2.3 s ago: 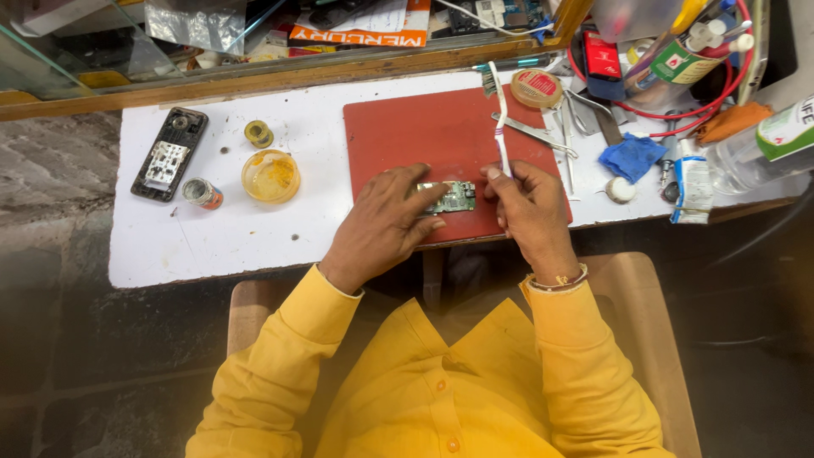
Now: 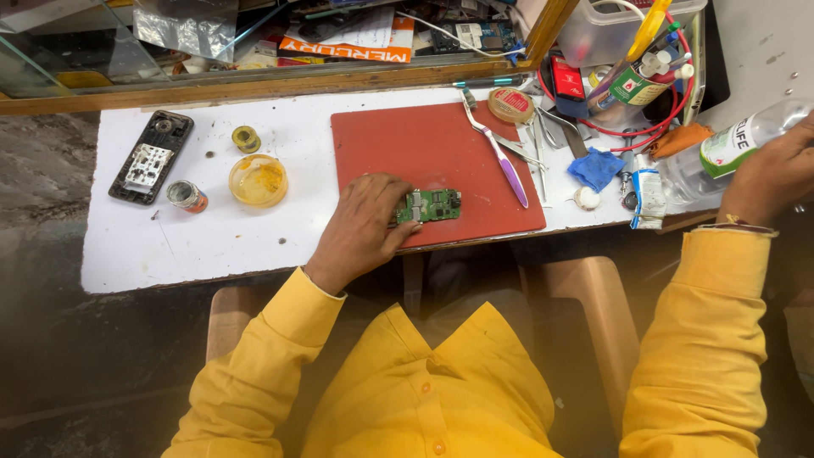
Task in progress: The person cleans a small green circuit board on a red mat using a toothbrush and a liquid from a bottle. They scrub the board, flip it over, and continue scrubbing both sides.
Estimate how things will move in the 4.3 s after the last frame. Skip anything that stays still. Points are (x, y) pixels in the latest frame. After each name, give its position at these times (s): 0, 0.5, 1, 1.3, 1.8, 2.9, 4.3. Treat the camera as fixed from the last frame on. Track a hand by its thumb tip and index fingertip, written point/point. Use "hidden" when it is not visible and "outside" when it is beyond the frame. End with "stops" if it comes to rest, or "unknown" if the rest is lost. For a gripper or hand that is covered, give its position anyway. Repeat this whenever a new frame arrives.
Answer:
clear plastic bottle with green and white label: (735, 149) (669, 196) (584, 257) (521, 303) (460, 304) (460, 306) (735, 146)

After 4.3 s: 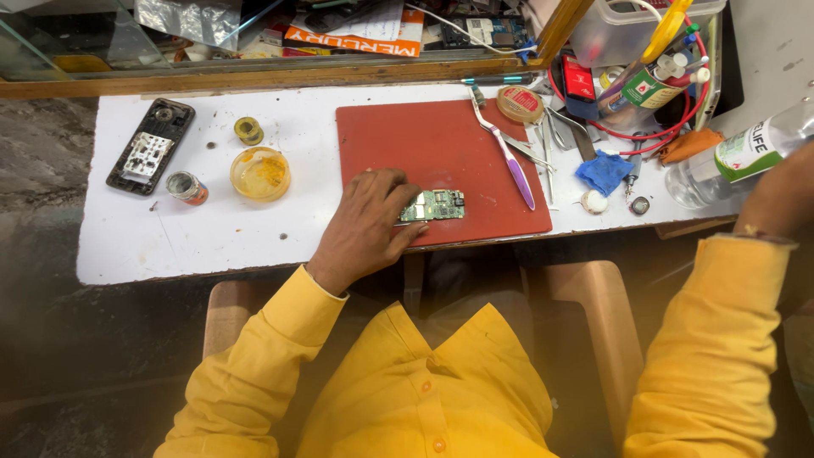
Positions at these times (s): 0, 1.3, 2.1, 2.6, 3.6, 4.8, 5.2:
white and purple toothbrush: (502, 144) (473, 247) (473, 252) (454, 237) (448, 248) (448, 223) (450, 239)
left hand: (422, 228)/(416, 192) (417, 228)/(419, 214) stops
right hand: (791, 97)/(791, 97) (483, 290)/(480, 255) (478, 298)/(474, 259) (474, 292)/(472, 249) (468, 299)/(465, 255) (466, 279)/(465, 239) (465, 289)/(462, 250)

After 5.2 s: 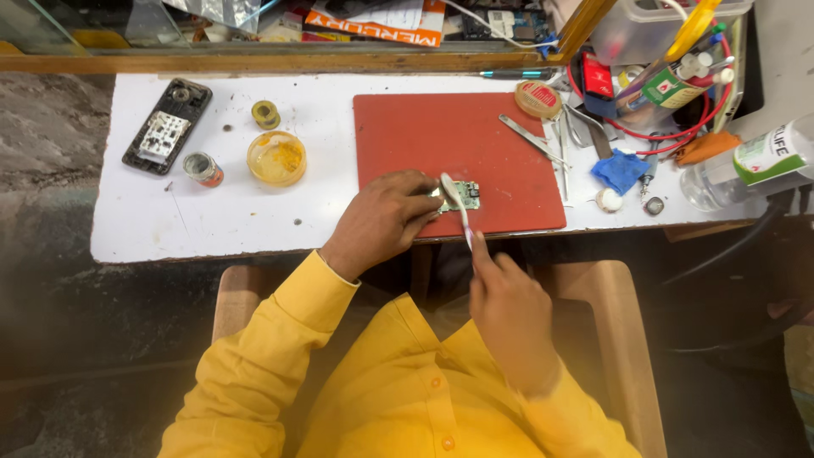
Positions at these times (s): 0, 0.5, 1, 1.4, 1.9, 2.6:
right hand: (477, 278)/(475, 239) (477, 281)/(478, 240) (476, 281)/(478, 238) (485, 293)/(486, 250) (487, 281)/(489, 239) (477, 296)/(478, 251)

